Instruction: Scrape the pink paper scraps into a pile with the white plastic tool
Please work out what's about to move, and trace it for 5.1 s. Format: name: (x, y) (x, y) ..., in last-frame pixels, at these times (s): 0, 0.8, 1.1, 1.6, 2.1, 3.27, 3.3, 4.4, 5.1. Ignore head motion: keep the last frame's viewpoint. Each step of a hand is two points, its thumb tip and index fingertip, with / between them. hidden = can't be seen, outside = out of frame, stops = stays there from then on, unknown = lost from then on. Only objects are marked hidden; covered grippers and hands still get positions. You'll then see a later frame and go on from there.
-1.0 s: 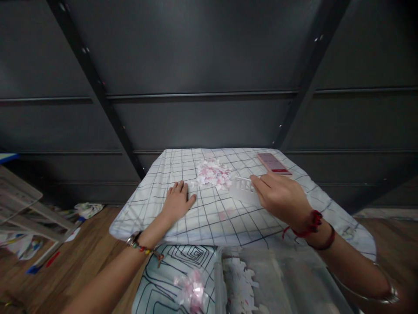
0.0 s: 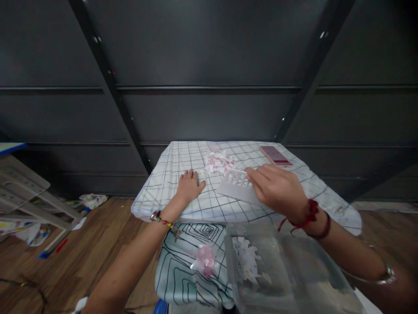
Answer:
white slotted plastic scraper: (240, 186) (249, 158) (248, 154) (247, 154) (249, 155) (248, 160) (248, 160) (247, 160) (255, 158)
right hand: (251, 176)/(247, 177) (257, 149)/(251, 149) (255, 144)/(249, 143) (260, 148)/(250, 145) (259, 150)/(250, 148) (257, 152)/(249, 151) (257, 152)/(248, 151) (257, 152)/(249, 152) (263, 148)/(255, 148)

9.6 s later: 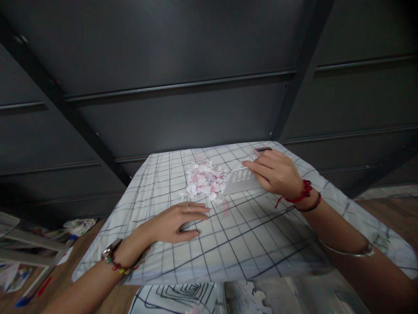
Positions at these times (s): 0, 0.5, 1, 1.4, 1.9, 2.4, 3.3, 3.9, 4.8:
white slotted plastic scraper: (242, 181) (246, 187) (238, 190) (236, 191) (237, 191) (237, 185) (243, 176) (252, 212) (207, 274)
right hand: (254, 168)/(243, 167) (253, 170)/(245, 170) (248, 175)/(239, 176) (247, 177)/(238, 177) (248, 177)/(239, 177) (249, 173)/(240, 174) (255, 166)/(244, 162) (276, 208)/(261, 203) (233, 279)/(222, 268)

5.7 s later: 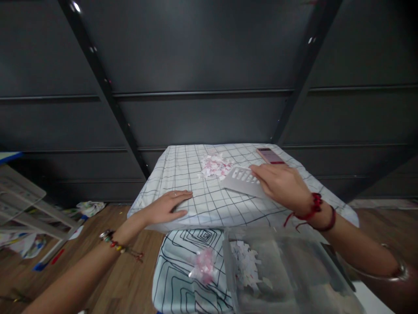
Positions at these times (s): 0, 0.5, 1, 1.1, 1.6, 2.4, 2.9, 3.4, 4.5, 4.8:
white slotted plastic scraper: (244, 181) (254, 161) (256, 159) (255, 159) (257, 160) (254, 162) (259, 160) (256, 165) (249, 167) (246, 164)
left hand: (187, 213)/(195, 197) (211, 192)/(216, 188) (228, 191)/(232, 188) (229, 191)/(233, 188) (228, 187)/(232, 188) stops
right hand: (257, 174)/(250, 173) (263, 151)/(255, 150) (263, 150)/(255, 151) (262, 150)/(254, 150) (263, 152)/(258, 153) (264, 153)/(257, 153) (267, 151)/(262, 152) (264, 155)/(257, 156) (259, 158)/(250, 159) (259, 158)/(248, 159)

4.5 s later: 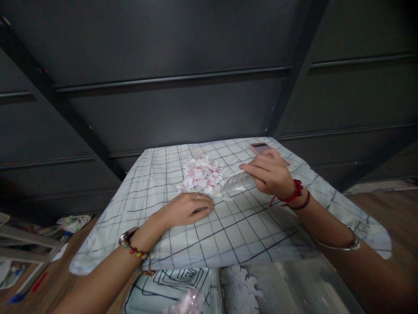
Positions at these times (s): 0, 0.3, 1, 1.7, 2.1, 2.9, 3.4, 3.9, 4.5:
white slotted plastic scraper: (238, 183) (233, 179) (242, 176) (243, 186) (243, 181) (261, 174) (252, 181) (235, 174) (226, 185)
right hand: (251, 169)/(238, 171) (251, 170)/(236, 171) (259, 165)/(243, 166) (256, 171)/(244, 174) (256, 168)/(244, 170) (270, 159)/(262, 161) (262, 164)/(255, 166) (250, 167)/(238, 167) (246, 175)/(231, 178)

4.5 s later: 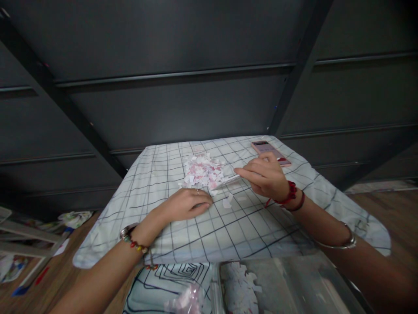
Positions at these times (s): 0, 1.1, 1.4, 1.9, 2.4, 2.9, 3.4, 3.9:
white slotted plastic scraper: (229, 181) (243, 177) (243, 182) (240, 175) (237, 185) (236, 188) (240, 190) (245, 189)
right hand: (248, 172)/(234, 174) (259, 165)/(247, 166) (257, 168)/(247, 170) (257, 165)/(245, 165) (254, 173)/(242, 175) (256, 176)/(244, 178) (256, 176)/(246, 178) (257, 174)/(249, 175)

